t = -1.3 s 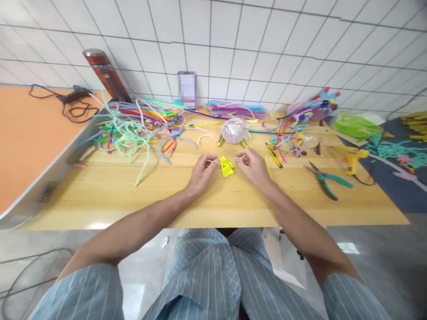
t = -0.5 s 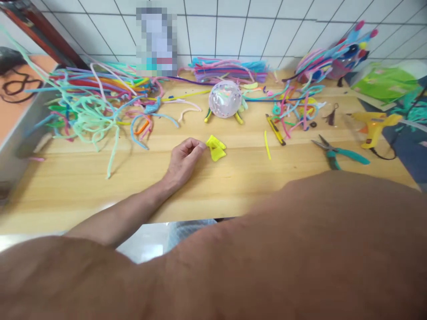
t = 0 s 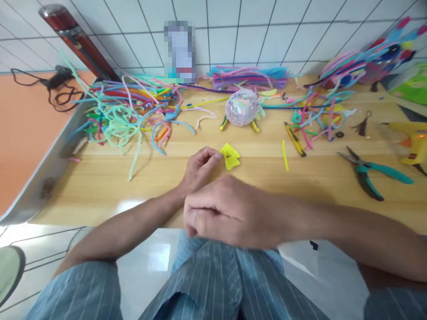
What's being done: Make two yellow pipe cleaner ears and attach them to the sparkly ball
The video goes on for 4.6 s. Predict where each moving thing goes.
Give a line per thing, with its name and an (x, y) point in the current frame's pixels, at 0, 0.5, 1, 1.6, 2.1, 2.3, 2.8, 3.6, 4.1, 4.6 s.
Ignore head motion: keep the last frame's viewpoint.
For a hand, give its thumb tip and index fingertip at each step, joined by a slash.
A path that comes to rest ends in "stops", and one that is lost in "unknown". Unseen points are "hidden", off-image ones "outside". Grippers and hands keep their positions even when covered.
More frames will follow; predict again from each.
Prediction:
left hand: (223, 155)/(220, 161) (229, 164)/(220, 175) (231, 170)/(224, 181) (233, 173)/(228, 181) (234, 173)/(229, 180) (234, 174)/(229, 180) (235, 176)/(231, 182) (232, 162)/(225, 174) (164, 66)/(171, 71) (161, 71)/(164, 75)

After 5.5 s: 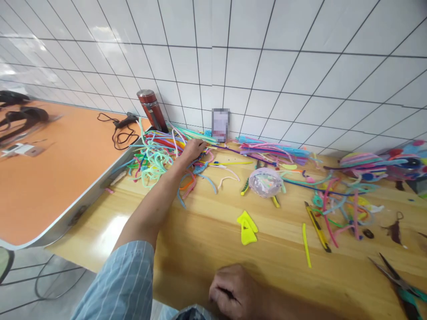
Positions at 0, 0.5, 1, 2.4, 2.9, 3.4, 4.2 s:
left hand: (205, 143)/(204, 150) (205, 145)/(209, 147) (206, 143)/(206, 149) (205, 145)/(208, 143) (206, 145)/(210, 144) (205, 144)/(209, 139) (205, 143)/(209, 145)
right hand: (213, 294)/(211, 305) (212, 293)/(215, 305) (212, 294)/(215, 307) (211, 297)/(215, 313) (211, 296)/(215, 312) (211, 295)/(214, 308) (265, 154)/(263, 143)

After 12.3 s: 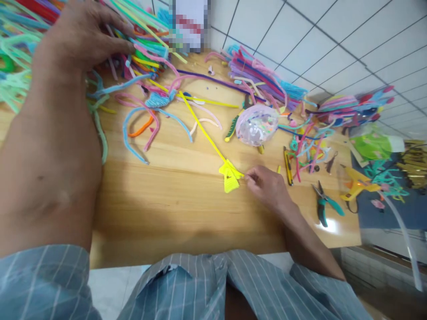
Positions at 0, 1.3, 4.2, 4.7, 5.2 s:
bright yellow pipe cleaner: (209, 139) (117, 1) (107, 5) stops
pale yellow pipe cleaner: hidden hidden (224, 182) (253, 77) outside
right hand: (249, 179)/(247, 183) (169, 17)/(168, 22) (271, 179)/(267, 183) (314, 119)/(309, 122) (188, 4)/(186, 2)

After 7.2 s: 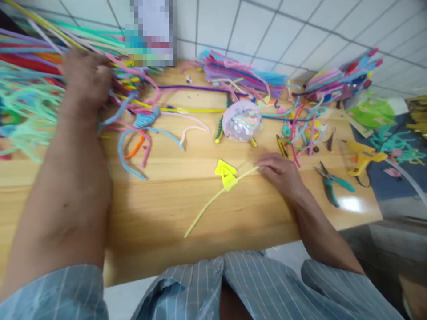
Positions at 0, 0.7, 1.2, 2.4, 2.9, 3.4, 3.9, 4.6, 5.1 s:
pale yellow pipe cleaner: (220, 192) outside hidden hidden hidden hidden hidden hidden hidden
yellow pipe cleaner: hidden hidden hidden hidden hidden hidden (102, 50) (123, 58) (107, 39)
left hand: (109, 70)/(113, 65) (115, 76)/(120, 73) (106, 69)/(116, 64) (105, 70)/(117, 74) (103, 68)/(115, 73) (101, 68)/(113, 73) (100, 66)/(111, 71) stops
right hand: (261, 167)/(256, 170) outside (128, 66)/(128, 65) (125, 66)/(118, 66) (129, 80)/(118, 82) (105, 57)/(101, 56) (94, 13)/(100, 24) (144, 66)/(144, 65) (135, 0)/(141, 15)

